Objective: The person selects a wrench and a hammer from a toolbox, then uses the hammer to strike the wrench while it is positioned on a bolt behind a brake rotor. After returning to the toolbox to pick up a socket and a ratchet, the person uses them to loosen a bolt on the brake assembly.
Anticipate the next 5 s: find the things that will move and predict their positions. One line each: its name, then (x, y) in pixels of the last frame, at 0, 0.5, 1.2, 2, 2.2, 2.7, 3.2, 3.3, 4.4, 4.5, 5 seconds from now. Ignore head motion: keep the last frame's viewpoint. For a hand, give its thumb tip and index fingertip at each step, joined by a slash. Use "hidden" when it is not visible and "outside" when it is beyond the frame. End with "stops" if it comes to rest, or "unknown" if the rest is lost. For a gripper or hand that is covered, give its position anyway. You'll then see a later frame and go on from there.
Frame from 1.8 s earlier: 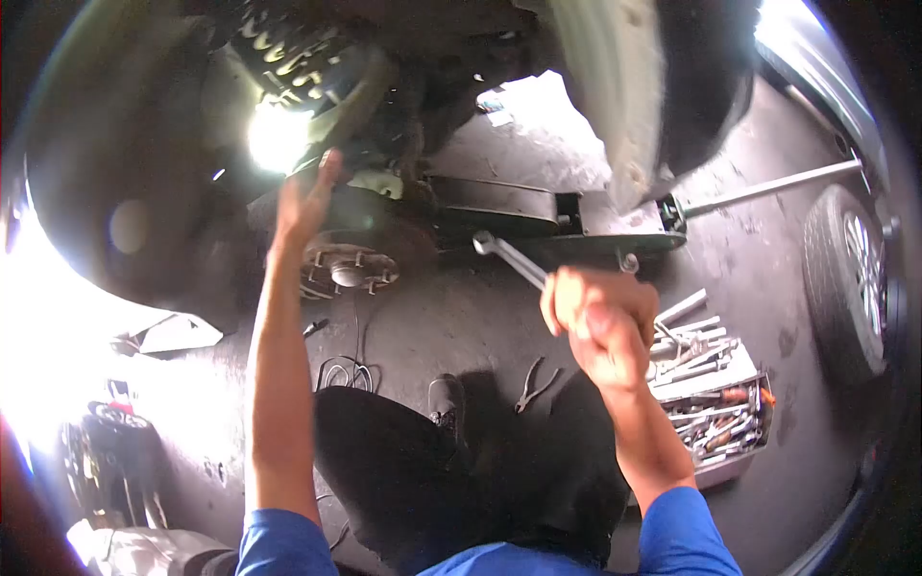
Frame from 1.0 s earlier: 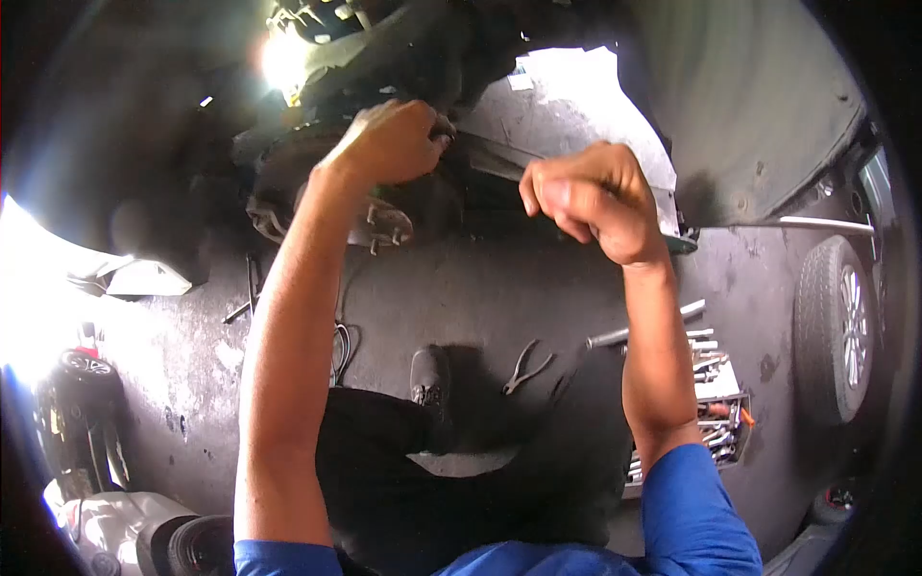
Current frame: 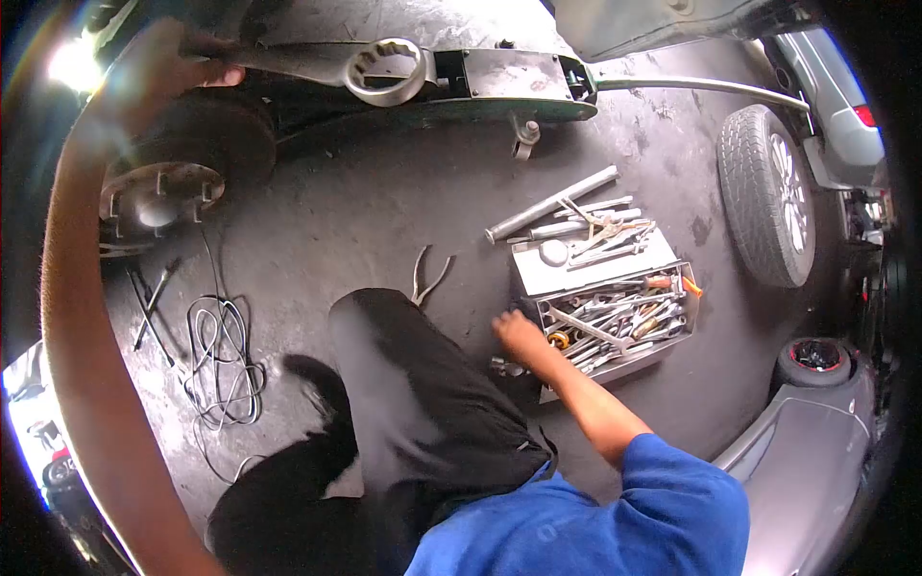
long steel ring wrench: (310, 65) (337, 60) (315, 60) (319, 57) (300, 48) (325, 39) outside outside outside outside outside
ball-peen hammer with black handle: (507, 369) (493, 341) (385, 153) (201, 290) (317, 113) (286, 321) (363, 26) (338, 140) (475, 296) stops
left hand: (233, 74)/(215, 44) (220, 88)/(205, 56) (220, 95)/(197, 55) (212, 96)/(192, 59) (214, 93)/(193, 63) (217, 84)/(196, 54) (220, 66)/(200, 43) (222, 63)/(202, 44) (200, 54)/(203, 45) (190, 59)/(202, 43) (188, 53)/(198, 41)
right hand: (503, 336)/(499, 327) (503, 349)/(498, 330) (388, 236)/(574, 174) (216, 335)/(287, 284) (287, 220)/(383, 168) (272, 311)/(356, 218) (313, 92)/(420, 80) (311, 201)/(403, 176) outside outside outside

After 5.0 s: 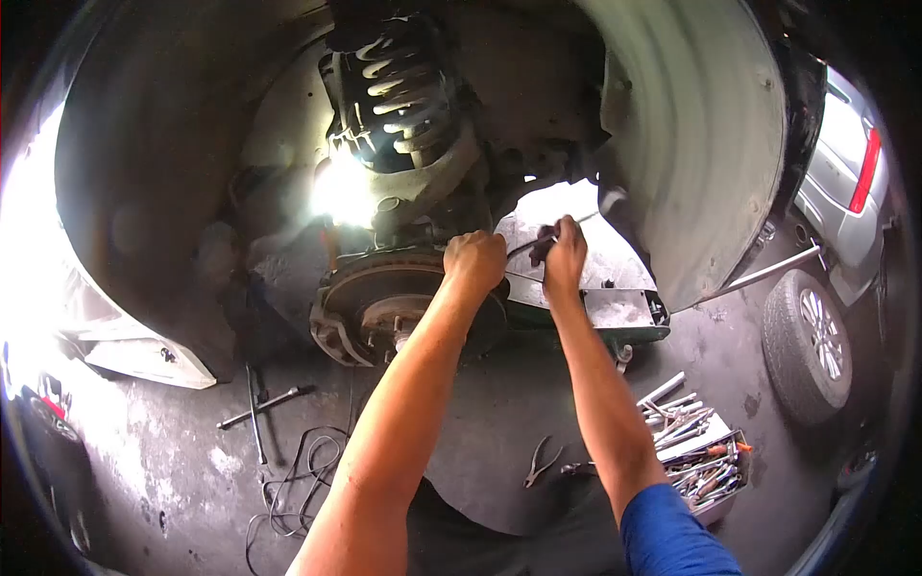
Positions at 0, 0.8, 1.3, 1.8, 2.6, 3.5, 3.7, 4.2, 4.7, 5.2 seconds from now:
long steel ring wrench: (556, 235) (588, 226) hidden hidden hidden hidden hidden hidden hidden hidden
ball-peen hammer with black handle: (579, 469) (579, 469) (579, 469) (579, 469) (584, 424) (579, 409) (566, 408) (664, 406) (687, 397) (641, 397)
metal pliers: (542, 464) (542, 464) (542, 464) (542, 464) (542, 464) (542, 464) (538, 466) (601, 464) hidden hidden
left hand: (490, 262)/(490, 256) (509, 269)/(492, 259) (508, 268)/(481, 251) (511, 269)/(484, 255) (513, 276)/(495, 253) (536, 449)/(533, 439) (543, 478)/(534, 466) (604, 477)/(595, 473) (614, 395)/(616, 382) (508, 268)/(486, 257)
right hand: (569, 215)/(553, 226) (585, 222)/(570, 235) (704, 453)/(711, 449) (632, 438)/(633, 428) (595, 442)/(601, 442) (572, 413)/(586, 401) (560, 413)/(577, 403) (668, 395)/(662, 398) (693, 386)/(688, 390) (637, 393)/(636, 398)

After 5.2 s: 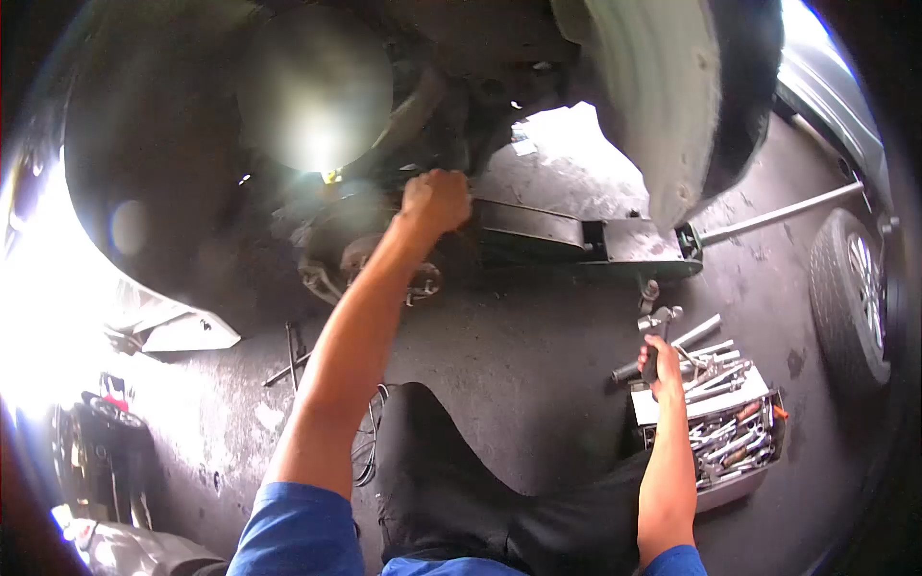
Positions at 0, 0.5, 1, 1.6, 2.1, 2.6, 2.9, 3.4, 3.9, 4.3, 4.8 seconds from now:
ball-peen hammer with black handle: (655, 340) (644, 355) (638, 325) (547, 284) (486, 232) (505, 225) (492, 226) (646, 315) (500, 230) (671, 385) (506, 238)
left hand: (470, 198)/(450, 190) (458, 200)/(456, 193) (439, 154)/(422, 151) (285, 233)/(308, 229) (277, 233)/(297, 227) (282, 232)/(300, 226) (283, 233)/(308, 229) (280, 233)/(293, 226) stops
right hand: (649, 335)/(649, 342) (634, 359)/(635, 363) (627, 351)/(644, 348) (548, 286)/(540, 295) (493, 232)/(487, 243) (494, 233)/(487, 248) (472, 238)/(470, 247) (619, 301)/(604, 289) (485, 240)/(482, 256) (642, 338)/(630, 325) (488, 248)/(485, 261)

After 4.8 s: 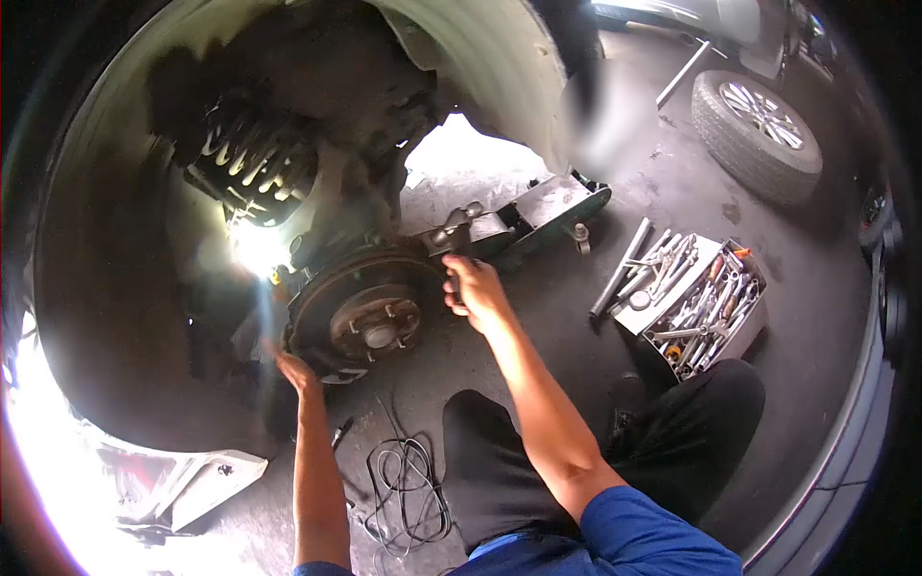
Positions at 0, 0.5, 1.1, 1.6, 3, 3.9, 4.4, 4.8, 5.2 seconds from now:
ball-peen hammer with black handle: (460, 240) (461, 234) (498, 228) (619, 230) (482, 241) (512, 244) (490, 228) (466, 236) (488, 239)
right hand: (447, 258)/(450, 270) (491, 243)/(479, 251) (475, 254)/(485, 261) (596, 247)/(584, 261) (453, 262)/(456, 268) (490, 284)/(492, 287) (472, 250)/(476, 255) (454, 245)/(452, 258) (473, 246)/(469, 262)

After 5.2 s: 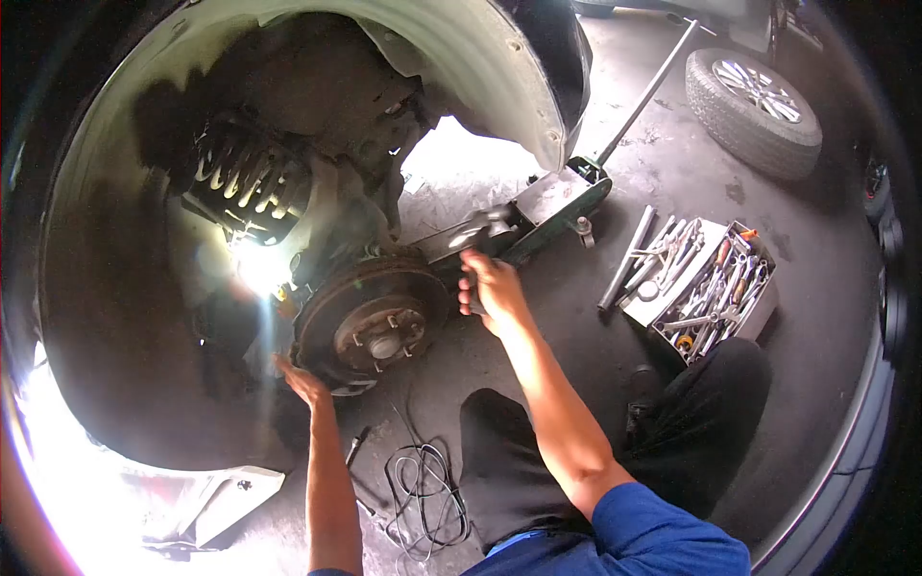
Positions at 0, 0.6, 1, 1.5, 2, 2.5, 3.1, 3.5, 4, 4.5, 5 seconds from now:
ball-peen hammer with black handle: (480, 245) (460, 230) (616, 225) (494, 233) (551, 295) (575, 379) stops
left hand: (274, 359)/(278, 353) (274, 358)/(276, 351) (276, 357)/(275, 353) (275, 359)/(281, 355) (277, 355)/(277, 352) (399, 250)/(392, 241) (406, 249)/(394, 244) (404, 252)/(392, 249) (410, 243)/(385, 248) (402, 244)/(379, 245) (401, 242)/(381, 243)
right hand: (467, 252)/(466, 268) (446, 255)/(450, 272) (600, 250)/(587, 263) (470, 254)/(474, 267) (543, 323)/(555, 329) (565, 356)/(574, 353) (500, 307)/(501, 313) (432, 226)/(431, 237) (412, 238)/(398, 250) (410, 244)/(400, 256) (417, 247)/(409, 254)

